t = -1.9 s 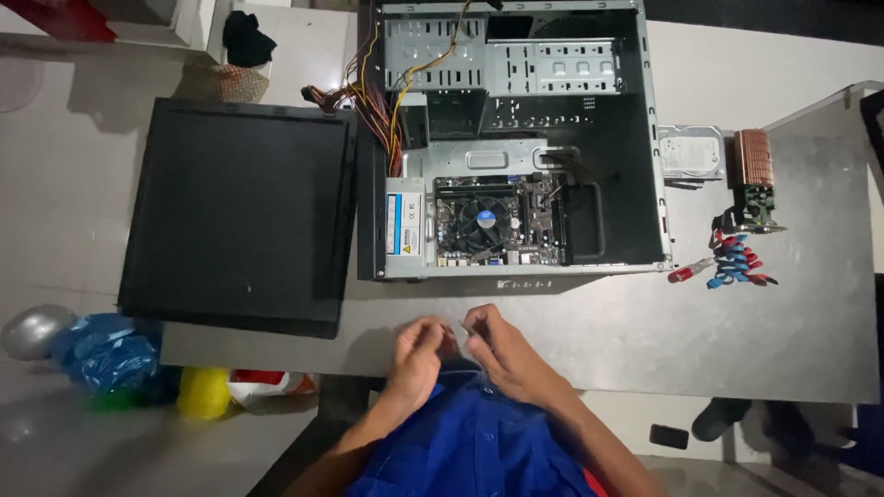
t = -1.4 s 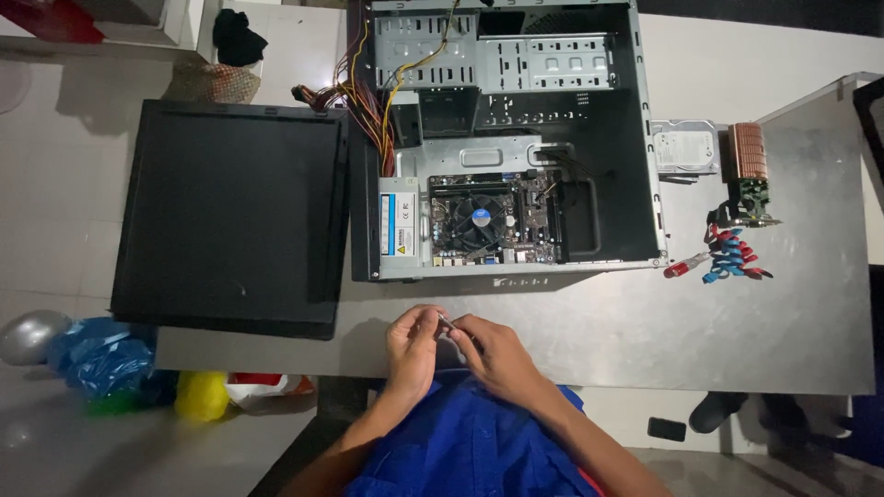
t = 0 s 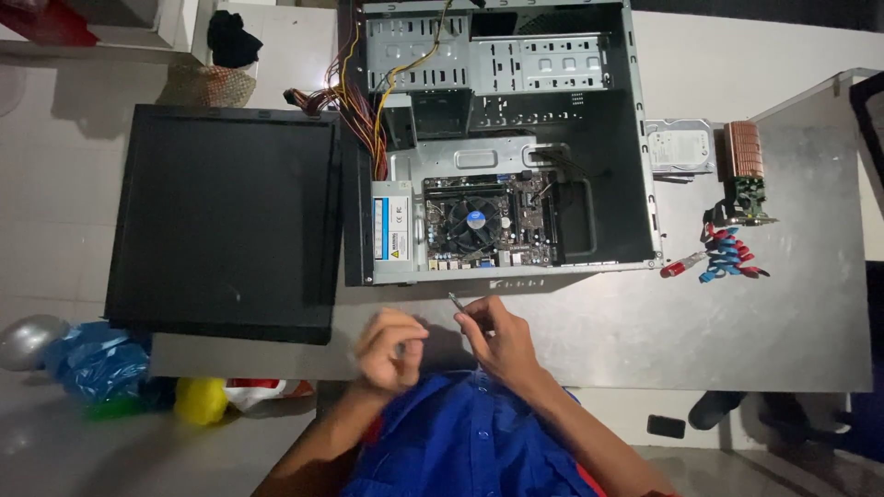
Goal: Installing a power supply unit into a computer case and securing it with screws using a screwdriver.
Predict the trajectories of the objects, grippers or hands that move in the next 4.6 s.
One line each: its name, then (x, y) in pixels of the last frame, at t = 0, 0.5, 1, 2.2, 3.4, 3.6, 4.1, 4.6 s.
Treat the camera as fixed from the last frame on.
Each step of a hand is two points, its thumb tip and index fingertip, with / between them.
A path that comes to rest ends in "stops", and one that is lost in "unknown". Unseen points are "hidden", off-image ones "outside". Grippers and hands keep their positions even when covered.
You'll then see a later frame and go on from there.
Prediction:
red and white handled screwdriver: (460, 306) (469, 304) (463, 314) (456, 319) (434, 365) (431, 365) stops
small screw: (450, 294) (462, 293) (453, 303) (442, 305) (412, 286) stops
left hand: (418, 323)/(424, 327) (404, 230)/(398, 174) (423, 221)/(394, 185) (410, 186)/(390, 193) (413, 171)/(405, 153) (412, 170)/(405, 155) (411, 169)/(405, 157) (417, 163)/(405, 168)
right hand: (458, 317)/(467, 314) (470, 316)/(478, 313) (463, 324)/(471, 320) (451, 322)/(458, 320) (418, 311)/(418, 318) (416, 310)/(416, 318) (412, 306)/(408, 305) (412, 297)/(412, 309)

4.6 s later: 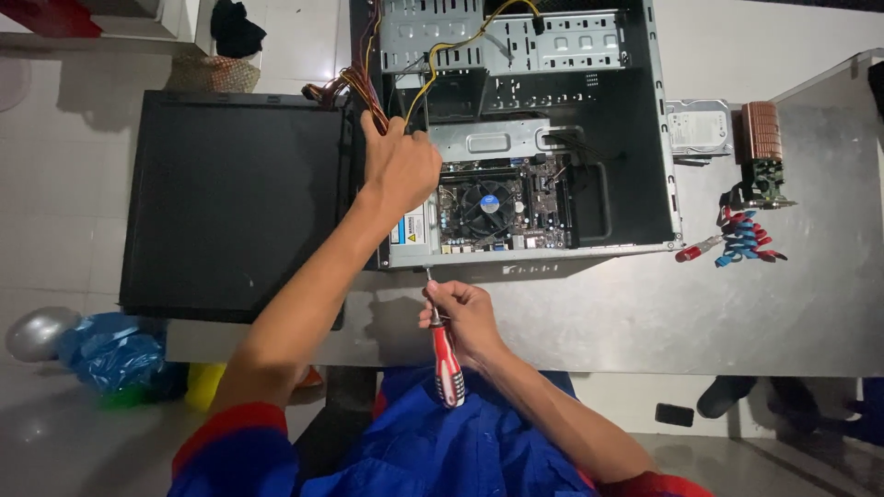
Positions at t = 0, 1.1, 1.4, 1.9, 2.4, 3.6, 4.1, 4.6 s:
left hand: (432, 148)/(419, 154) (438, 147)/(418, 155) (438, 148)/(414, 157) (439, 150)/(413, 156) (443, 150)/(412, 154) (445, 151)/(413, 155) stops
right hand: (427, 284)/(427, 296) (433, 279)/(418, 291) (421, 327)/(407, 315) (430, 329)/(426, 328) (426, 331)/(442, 333) (425, 336)/(439, 341) (433, 331)/(438, 333) (451, 311)/(426, 336)

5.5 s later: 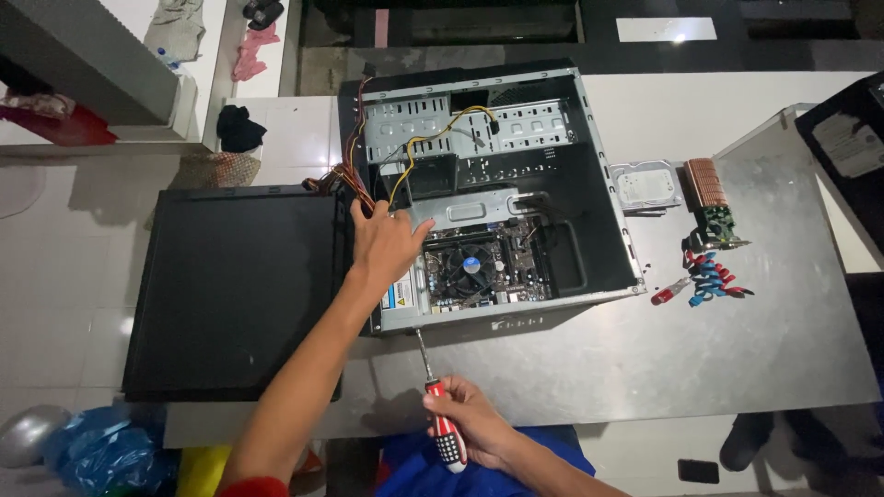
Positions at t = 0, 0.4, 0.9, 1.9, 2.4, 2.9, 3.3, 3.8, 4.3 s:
left hand: (432, 222)/(401, 233) (432, 223)/(401, 230) (430, 222)/(401, 230) (431, 221)/(402, 231) (430, 220)/(405, 239) (425, 244)/(404, 238) stops
right hand: (426, 394)/(437, 396) (443, 379)/(420, 399) (441, 385)/(428, 398) (438, 383)/(436, 397) (446, 376)/(424, 396) (437, 387)/(442, 401) (438, 384)/(425, 399) (439, 382)/(418, 399) (429, 387)/(434, 393)

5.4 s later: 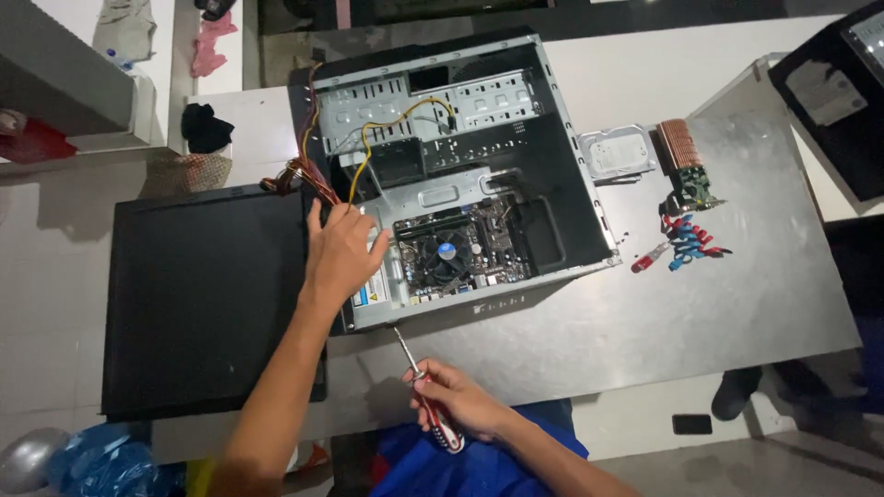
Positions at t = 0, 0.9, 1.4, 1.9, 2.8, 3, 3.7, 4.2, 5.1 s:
red and white handled screwdriver: (425, 398) (659, 266) (627, 235) (642, 237) (662, 303) (578, 326) (433, 349) (399, 370) (390, 368)
left hand: (387, 233)/(373, 232) (382, 233)/(372, 231) (384, 234)/(376, 231) (378, 233)/(375, 229) (370, 258)/(368, 249) (418, 341)/(422, 337) (417, 364)/(425, 373) (372, 359)/(386, 353) (360, 345)/(367, 344)
right hand: (416, 381)/(408, 381) (620, 272)/(628, 279) (618, 248)/(622, 247) (623, 244)/(628, 245) (621, 294)/(625, 302) (548, 331)/(552, 332) (430, 368)/(438, 362) (400, 373)/(403, 379) (383, 369)/(387, 367)

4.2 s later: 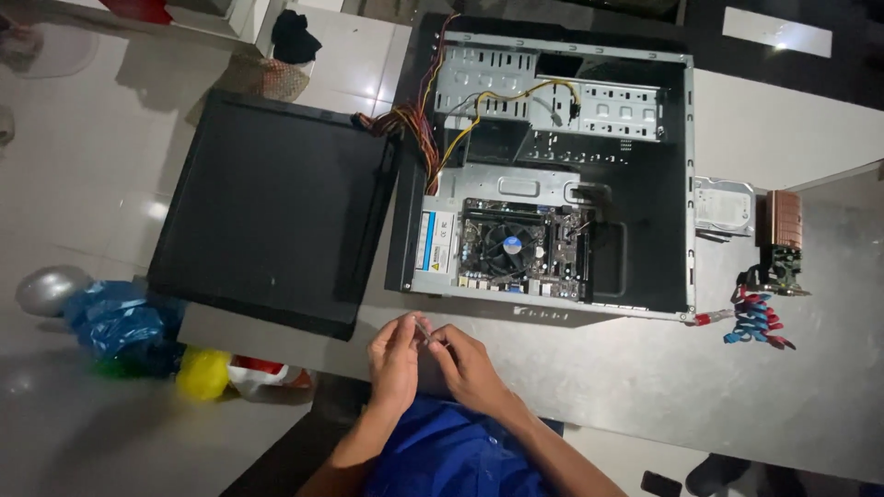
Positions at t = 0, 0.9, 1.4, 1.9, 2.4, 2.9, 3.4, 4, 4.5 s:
red and white handled screwdriver: (431, 340) (420, 333) (421, 326) (412, 372) (394, 372) (391, 376) (385, 370) (388, 370) (383, 364)
small screw: (418, 324) (406, 315) (411, 307) (407, 298) hidden hidden hidden hidden hidden
left hand: (408, 320)/(421, 318) (400, 303)/(406, 303) (411, 297)/(412, 300) (407, 294)/(411, 296) (406, 293)/(406, 296) (401, 297)/(413, 298) (401, 298)/(405, 299) stops
right hand: (432, 343)/(431, 349) (414, 332)/(417, 332) (415, 325)/(421, 328) (402, 323)/(408, 328) (396, 322)/(396, 328) (397, 324)/(392, 331) (386, 325)/(398, 331) (391, 324)/(389, 329) (384, 330)/(390, 328)

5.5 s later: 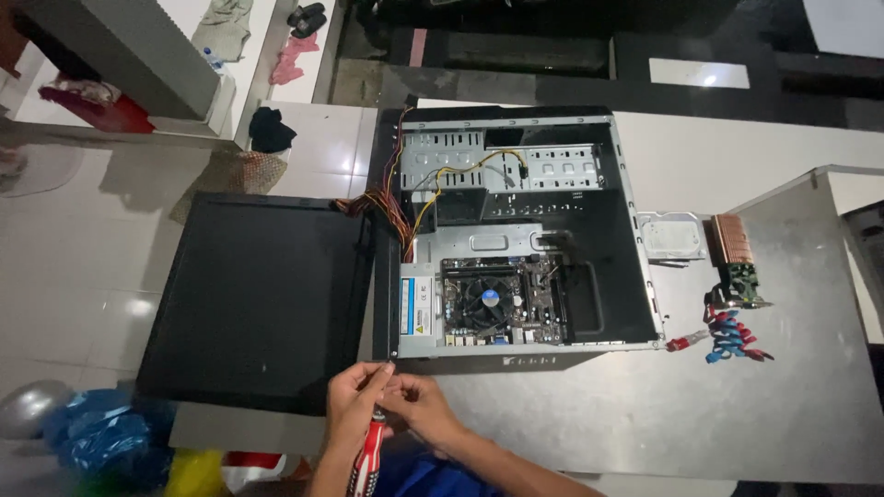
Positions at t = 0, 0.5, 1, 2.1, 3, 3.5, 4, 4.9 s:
red and white handled screwdriver: (372, 445) (385, 448) (389, 437) (385, 432) (383, 441) (393, 438) (396, 445) (391, 447)
left hand: (392, 366)/(395, 369) (392, 368)/(403, 364) (392, 365)/(398, 363) (391, 364)/(400, 362) (387, 437)/(404, 434) (380, 417)/(406, 416) (404, 429)/(396, 413) (382, 414)/(407, 401)
right hand: (378, 392)/(379, 397) (386, 391)/(385, 402) (381, 397)/(389, 399) (384, 398)/(392, 408) (387, 388)/(389, 392) (390, 369)/(391, 375) (392, 370)/(391, 370) (415, 292)/(411, 255)

